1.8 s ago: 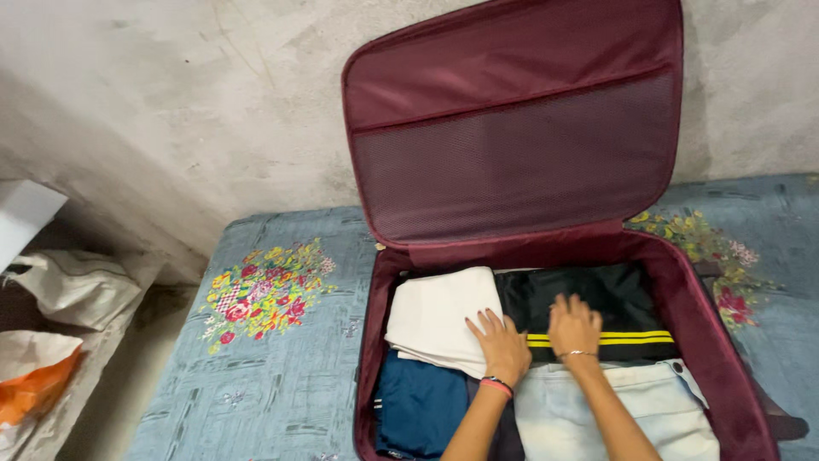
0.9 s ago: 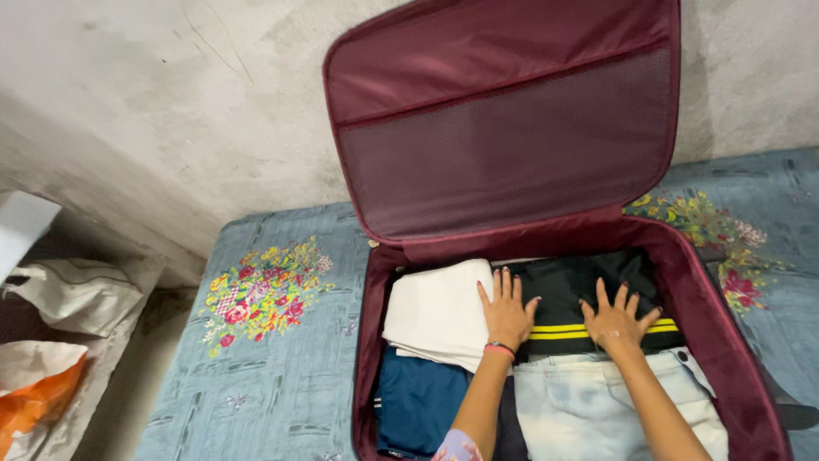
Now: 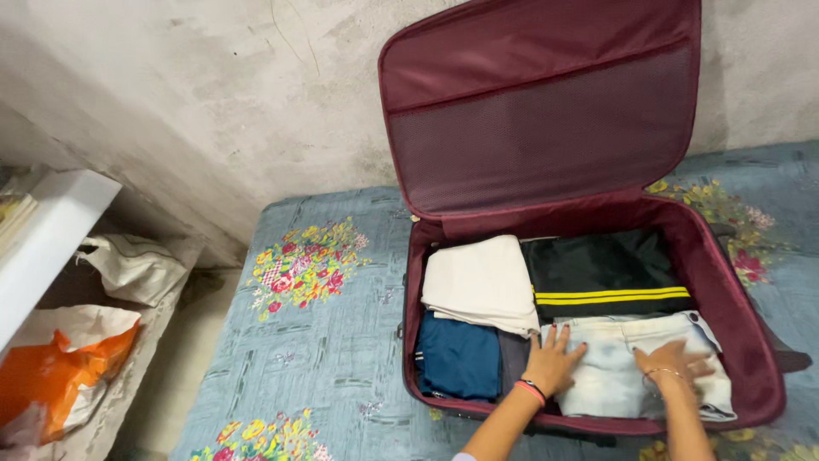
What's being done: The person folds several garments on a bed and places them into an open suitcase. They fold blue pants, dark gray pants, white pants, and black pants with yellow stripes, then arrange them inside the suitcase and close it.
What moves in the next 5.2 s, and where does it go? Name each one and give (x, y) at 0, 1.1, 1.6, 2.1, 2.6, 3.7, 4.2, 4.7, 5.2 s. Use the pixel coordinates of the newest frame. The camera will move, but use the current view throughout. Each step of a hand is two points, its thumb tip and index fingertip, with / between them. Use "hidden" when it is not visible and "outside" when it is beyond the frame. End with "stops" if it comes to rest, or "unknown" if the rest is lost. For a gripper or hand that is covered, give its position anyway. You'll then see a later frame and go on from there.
left hand: (574, 383)/(587, 340) (471, 386)/(459, 369) (483, 314)/(465, 305) (495, 298)/(478, 280) (531, 314)/(508, 289) (572, 296)/(546, 266) (578, 347)/(552, 305) (524, 378)/(502, 328) (472, 366)/(453, 333)
right hand: (626, 348)/(674, 334) (483, 367)/(483, 359) (498, 314)/(502, 298) (503, 293)/(505, 265) (536, 305)/(536, 280) (634, 303)/(645, 275) (653, 357)/(670, 314) (555, 399)/(558, 359) (511, 384)/(495, 336)

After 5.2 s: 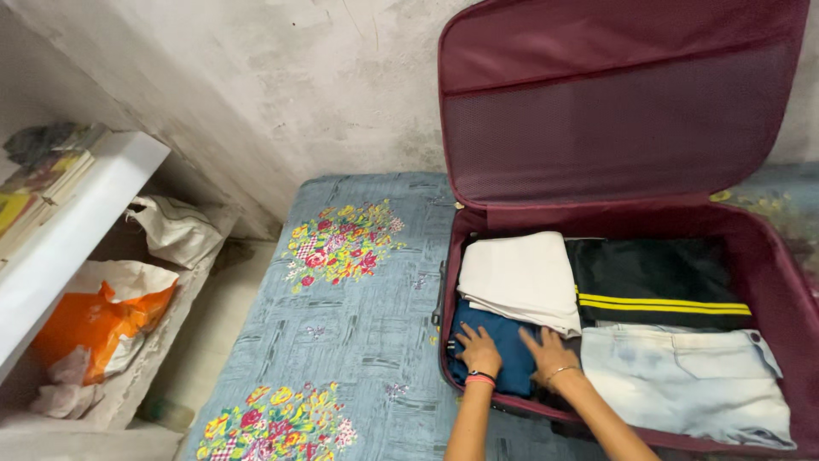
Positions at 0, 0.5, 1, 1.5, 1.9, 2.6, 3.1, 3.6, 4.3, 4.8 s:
left hand: (496, 358)/(479, 322) (507, 321)/(489, 286) (509, 309)/(492, 283) (526, 265)/(509, 249) (566, 287)/(546, 260) (585, 283)/(578, 260) (608, 293)/(579, 254) (625, 318)/(590, 279) (609, 355)/(593, 307) (542, 376)/(515, 332)
right hand: (536, 381)/(524, 330) (532, 330)/(536, 300) (548, 303)/(549, 282) (641, 256)/(652, 243) (603, 289)/(611, 256) (661, 271)/(683, 250) (663, 286)/(683, 264) (665, 317)/(697, 296) (654, 359)/(692, 323) (600, 388)/(622, 360)

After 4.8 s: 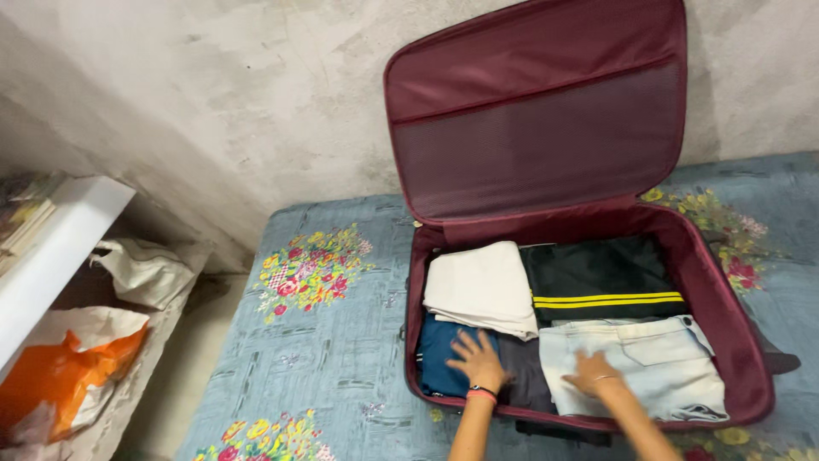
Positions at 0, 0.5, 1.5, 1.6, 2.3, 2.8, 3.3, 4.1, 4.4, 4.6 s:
left hand: (508, 376)/(481, 336) (458, 334)/(450, 304) (469, 297)/(462, 289) (477, 288)/(464, 271) (473, 291)/(441, 279) (462, 307)/(428, 293) (544, 341)/(522, 329) (570, 340)/(561, 339) (566, 336)/(569, 338) (558, 348)/(547, 356)
right hand: (561, 380)/(579, 352) (511, 340)/(521, 329) (499, 288)/(501, 279) (495, 284)/(496, 265) (498, 294)/(503, 268) (513, 316)/(520, 289) (581, 353)/(592, 318) (599, 358)/(626, 327) (621, 343)/(655, 327) (603, 354)/(635, 334)

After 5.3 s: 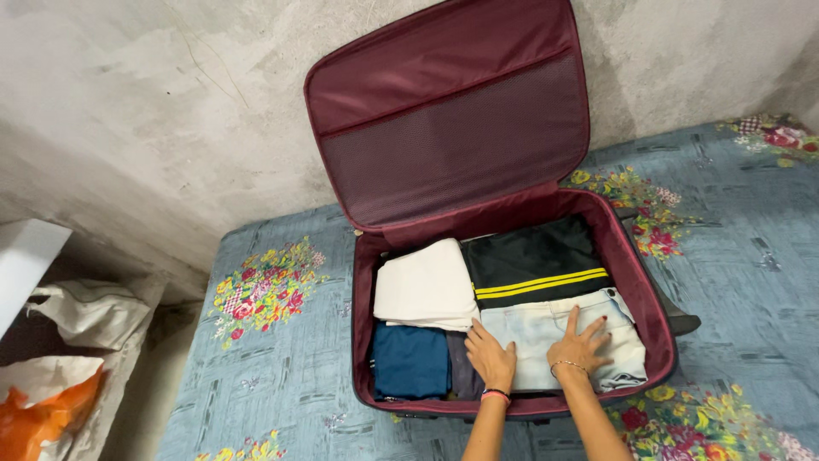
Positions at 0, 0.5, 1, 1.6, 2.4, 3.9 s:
blue suitcase lid with maroon lining: (450, 113) (450, 113) (458, 112) (461, 114) (512, 287) (509, 309)
left hand: (514, 344)/(474, 320) (446, 255)/(430, 247) (341, 212)/(341, 215) (317, 227)/(337, 215) (323, 322)/(341, 310) (474, 323)/(494, 349)
right hand: (558, 343)/(577, 306) (569, 238)/(575, 226) (580, 133)/(595, 137) (609, 123)/(603, 137) (676, 246)/(657, 253) (498, 316)/(492, 348)

